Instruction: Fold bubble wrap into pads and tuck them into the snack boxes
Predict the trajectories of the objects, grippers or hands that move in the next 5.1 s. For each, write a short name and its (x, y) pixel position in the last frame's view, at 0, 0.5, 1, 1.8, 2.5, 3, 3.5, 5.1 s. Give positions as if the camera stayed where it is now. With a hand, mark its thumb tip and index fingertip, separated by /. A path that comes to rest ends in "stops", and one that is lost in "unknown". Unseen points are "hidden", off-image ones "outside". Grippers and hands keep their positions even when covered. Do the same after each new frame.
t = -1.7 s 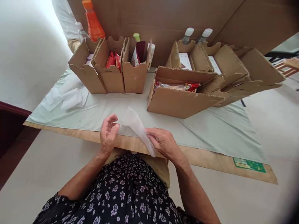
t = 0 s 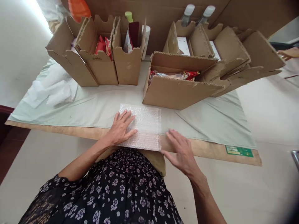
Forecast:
clear bubble wrap sheet: (142, 127) (144, 125) (145, 125) (129, 125) (129, 119) (130, 121) (131, 120) (191, 96)
left hand: (135, 130)/(135, 117) (122, 139)/(127, 135) (126, 122)/(125, 119) (127, 108)/(129, 101) (123, 131)/(124, 123) (124, 135)/(126, 127) (123, 124)/(121, 116) (160, 93)/(172, 90)
right hand: (161, 146)/(164, 131) (163, 142)/(157, 142) (163, 122)/(164, 119) (136, 139)/(133, 130) (145, 138)/(143, 129) (134, 133)/(129, 131) (138, 129)/(133, 122) (195, 90)/(202, 91)

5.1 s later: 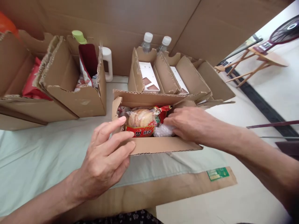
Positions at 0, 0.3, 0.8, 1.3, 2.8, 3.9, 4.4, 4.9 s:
cardboard box with rice cracker pack: (154, 123) (154, 121) (152, 128) (237, 184) (106, 148) (137, 133) (120, 100) (121, 83)
left hand: (124, 149)/(138, 148) (124, 149)/(140, 140) (131, 160)/(110, 120) outside/(105, 148) (94, 211)/(91, 190) (115, 140)/(111, 117) (106, 138)/(105, 125) (127, 121)/(123, 107)
right hand: (166, 123)/(173, 127) (167, 128)/(166, 124) (168, 156)/(168, 139) (226, 197)/(220, 165) (141, 134)/(148, 113) (146, 156)/(150, 155) (131, 124)/(135, 126) (135, 118)/(132, 114)

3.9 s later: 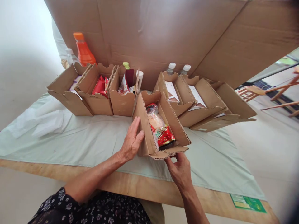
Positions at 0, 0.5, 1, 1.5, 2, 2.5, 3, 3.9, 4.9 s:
long clear bubble wrap strip: (48, 123) (48, 123) (48, 123) (48, 123) (48, 123) (48, 123) (48, 123) (48, 123) (104, 149)
cardboard box with rice cracker pack: (160, 126) (149, 105) (150, 95) (147, 90) stops
cardboard box with maroon and white pouch: (124, 92) (124, 92) (124, 92) (124, 90) (129, 129) (162, 157) (146, 131) (164, 121) (158, 125)
left hand: (143, 130)/(140, 116) (135, 130)/(134, 122) (149, 123)/(147, 112) (115, 152)/(118, 148) (94, 152)/(96, 144) (121, 174)/(123, 152) (120, 145)/(120, 138) (131, 139)/(132, 126) (106, 164)/(104, 152)
right hand: (164, 150)/(166, 152) (152, 126)/(155, 128) (156, 122)/(153, 120) (126, 101)/(124, 91) (149, 156)/(144, 153) (179, 193)/(183, 174) (166, 157)/(166, 146) (166, 145)/(169, 144) (150, 167)/(151, 158)

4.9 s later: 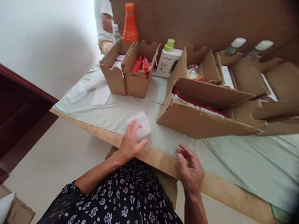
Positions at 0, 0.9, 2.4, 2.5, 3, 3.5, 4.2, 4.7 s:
long clear bubble wrap strip: (140, 126) (162, 143) (165, 144) (165, 144) (162, 141) (162, 144) (162, 151) (147, 136)
left hand: (141, 138)/(141, 128) (138, 135)/(139, 126) (128, 134)/(125, 129) (128, 132)/(125, 123) (149, 145)/(154, 135) (147, 141)/(150, 132) (133, 129)/(133, 127) (147, 133)/(151, 123)
right hand: (183, 153)/(184, 146) (184, 159)/(180, 157) (207, 167)/(210, 168) (211, 168)/(218, 165) (186, 160)/(188, 150) (172, 150)/(172, 141) (196, 161)/(194, 161) (156, 161)/(152, 155)

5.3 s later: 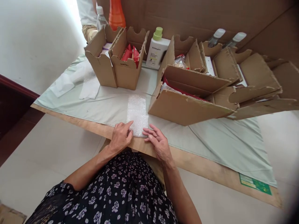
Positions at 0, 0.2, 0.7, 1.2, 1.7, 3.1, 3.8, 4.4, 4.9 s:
long clear bubble wrap strip: (137, 116) (137, 116) (137, 121) (137, 124) (136, 128) (273, 76) (194, 88) (167, 93) (167, 93)
cardboard box with maroon and white pouch: (191, 98) (191, 98) (191, 98) (191, 98) (191, 98) (200, 97) (198, 94) (193, 98) (219, 116)
left hand: (130, 130)/(133, 121) (130, 132)/(132, 127) (130, 133)/(133, 130) (131, 136)/(133, 131) (131, 134)/(132, 128) (193, 97)/(187, 92) (195, 99)/(184, 98) (171, 104)/(163, 85) (172, 125)/(163, 96)
right hand: (149, 134)/(148, 124) (145, 140)/(140, 132) (146, 134)/(142, 130) (143, 137)/(138, 132) (142, 136)/(138, 130) (252, 97)/(250, 90) unknown

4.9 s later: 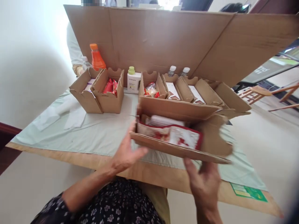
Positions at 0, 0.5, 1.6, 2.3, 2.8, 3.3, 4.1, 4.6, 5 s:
cardboard box with maroon and white pouch: (180, 131) (151, 124) (137, 122) (132, 100) (130, 90) stops
cardboard box with red snack bags: (109, 91) (109, 91) (109, 91) (109, 91) (109, 91) (109, 91) (109, 91) (111, 111) (157, 155)
left hand: (146, 145)/(136, 119) (132, 136)/(120, 112) (118, 124)/(110, 112) (117, 114)/(119, 102) (129, 119)/(130, 116) (129, 117)/(130, 112) (119, 130)/(122, 128) (91, 140)/(92, 136) (113, 158)/(114, 140)
right hand: (183, 152)/(195, 137) (165, 154)/(176, 134) (151, 139)/(152, 130) (135, 131)/(144, 117) (138, 134)/(140, 123) (153, 111)/(155, 100) (127, 102)/(125, 92) (122, 123)/(118, 125) (185, 167)/(185, 150)

